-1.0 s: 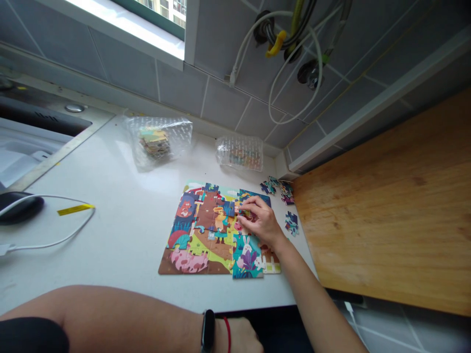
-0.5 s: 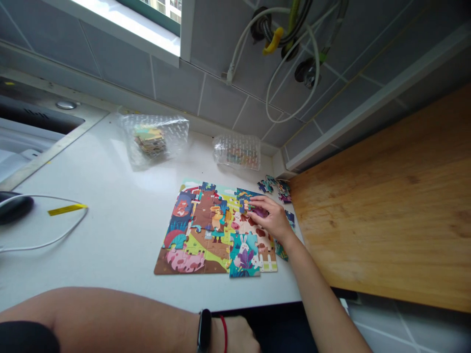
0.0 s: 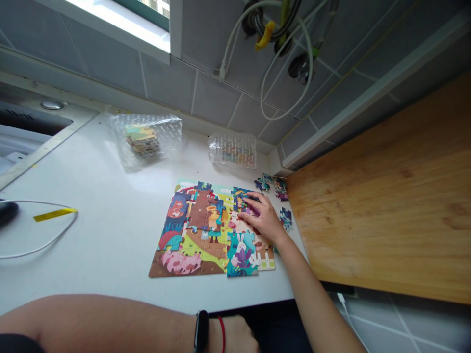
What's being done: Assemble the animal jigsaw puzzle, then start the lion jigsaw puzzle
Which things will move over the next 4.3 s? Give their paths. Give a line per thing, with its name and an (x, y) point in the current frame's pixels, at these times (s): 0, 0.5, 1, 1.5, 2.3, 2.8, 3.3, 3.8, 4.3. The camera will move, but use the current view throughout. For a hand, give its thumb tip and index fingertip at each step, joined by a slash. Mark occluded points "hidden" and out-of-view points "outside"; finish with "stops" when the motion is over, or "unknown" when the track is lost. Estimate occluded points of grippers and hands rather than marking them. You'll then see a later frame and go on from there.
left hand: outside outside outside outside outside/(275, 348) (258, 321)/(264, 275) (240, 245)/(250, 224) (234, 223)/(242, 217) (255, 212)/(255, 207)
right hand: (241, 213)/(242, 198) (239, 212)/(240, 200) (237, 212)/(239, 201) (290, 229)/(285, 225) (296, 236)/(290, 233) (290, 231)/(284, 230) unknown

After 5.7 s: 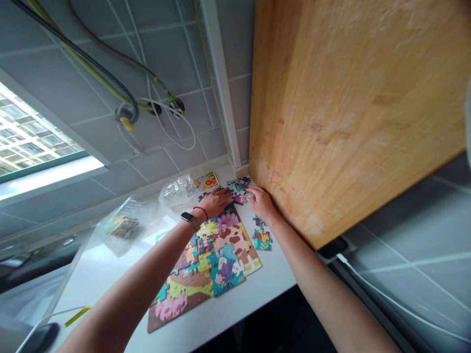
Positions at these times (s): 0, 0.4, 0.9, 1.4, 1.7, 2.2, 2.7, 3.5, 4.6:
left hand: (229, 201)/(232, 196) (234, 202)/(236, 194) (234, 194)/(239, 191) (236, 200)/(241, 199) (237, 191)/(244, 184) (241, 184)/(245, 183) (241, 180)/(240, 183) (240, 188)/(241, 187) (226, 185)/(223, 185)
right hand: (252, 194)/(244, 189) (252, 197)/(243, 188) (241, 205)/(238, 199) (244, 202)/(240, 194) (245, 200)/(242, 198) (245, 200)/(244, 195) (245, 200)/(243, 194) (246, 200)/(245, 191) (246, 199)/(244, 194)

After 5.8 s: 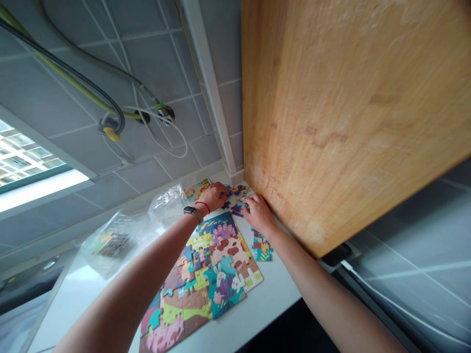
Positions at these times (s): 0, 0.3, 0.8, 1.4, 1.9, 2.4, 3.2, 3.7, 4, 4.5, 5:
teal and orange puzzle piece: (262, 249) (262, 249) (262, 249) (262, 249) (262, 249) (262, 249) (276, 275) (273, 271) (275, 283) stops
teal and white puzzle piece: hidden hidden hidden (241, 212) (241, 213) (270, 237) (264, 254) (264, 254) (255, 249) (268, 253) (268, 253)
left hand: (226, 195)/(231, 193) (235, 200)/(239, 196) (226, 197)/(229, 195) (208, 219)/(215, 219) (190, 277)/(201, 271) (186, 289)/(194, 285) (187, 293)/(196, 288) outside outside outside outside
right hand: (244, 206)/(241, 203) (245, 205)/(242, 207) (245, 204)/(242, 207) (250, 203)/(242, 201) (239, 217)/(237, 207) (273, 229)/(269, 224) (283, 292)/(271, 274) (273, 283)/(264, 268) (268, 266)/(262, 259) (265, 235)/(263, 224) (263, 232)/(265, 230)

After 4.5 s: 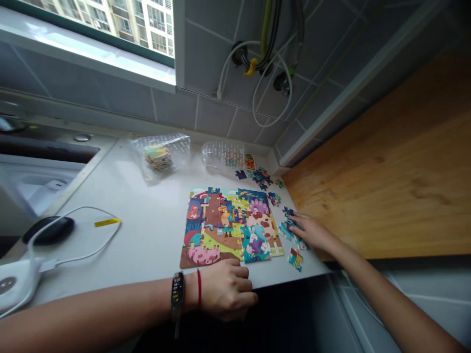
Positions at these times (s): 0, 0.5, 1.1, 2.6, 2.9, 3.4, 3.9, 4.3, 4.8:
left hand: (252, 310)/(253, 301) (251, 294)/(261, 295) (251, 295)/(260, 297) (248, 295)/(253, 294) stops
right hand: (291, 226)/(288, 218) (293, 224)/(291, 223) (279, 203)/(273, 193) (271, 196)/(265, 192) (274, 191)/(273, 196) (260, 188)/(260, 180) (253, 189)/(253, 179) (257, 192)/(255, 186) (271, 207)/(270, 193)

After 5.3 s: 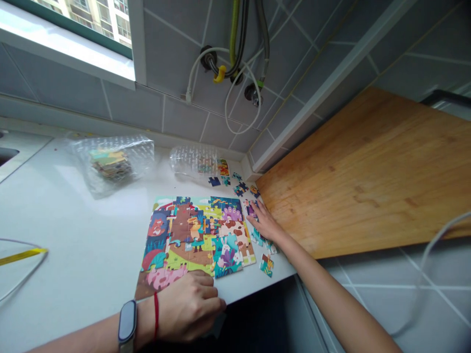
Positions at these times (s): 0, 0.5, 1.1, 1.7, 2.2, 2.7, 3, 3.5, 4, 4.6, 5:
blue leafy corner puzzle piece: hidden (238, 178) (238, 175) (162, 271) (165, 270) (147, 283) stops
left hand: (220, 316)/(223, 315) (215, 315)/(218, 317) (218, 321)/(215, 318) outside/(216, 346) (124, 297)/(130, 274) (124, 301)/(139, 276) (129, 302)/(140, 278) (133, 301)/(145, 266) (135, 299)/(147, 265) (133, 293)/(137, 254) (132, 295)/(136, 256)
right hand: (247, 217)/(251, 202) (238, 184)/(236, 178) (237, 179)/(237, 174) (170, 268)/(158, 248) (168, 290)/(169, 269) (149, 297)/(146, 276) (146, 301)/(146, 276) (207, 320)/(194, 323) (289, 276)/(281, 271) (285, 267)/(281, 264) (285, 266)/(279, 263)

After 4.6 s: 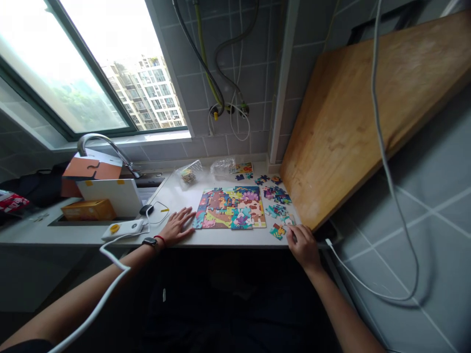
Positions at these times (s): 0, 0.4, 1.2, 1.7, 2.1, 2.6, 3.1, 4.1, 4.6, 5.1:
magenta and navy puzzle piece: (269, 193) (269, 193) (269, 193) (269, 193) (269, 193) (268, 190) (268, 187) (255, 179) (248, 174) (248, 174)
left hand: (193, 228)/(195, 213) (192, 227)/(195, 214) (190, 232)/(195, 212) (232, 216)/(242, 206) (280, 232)/(281, 233) (273, 194)/(277, 193) (263, 194)/(272, 185) (248, 173)/(251, 171) (238, 182)/(242, 174) unknown
right hand: (289, 229)/(285, 227) (289, 228)/(284, 226) (286, 234)/(280, 225) (280, 238)/(280, 225) (282, 238)/(281, 224) (283, 237)/(280, 225) stops

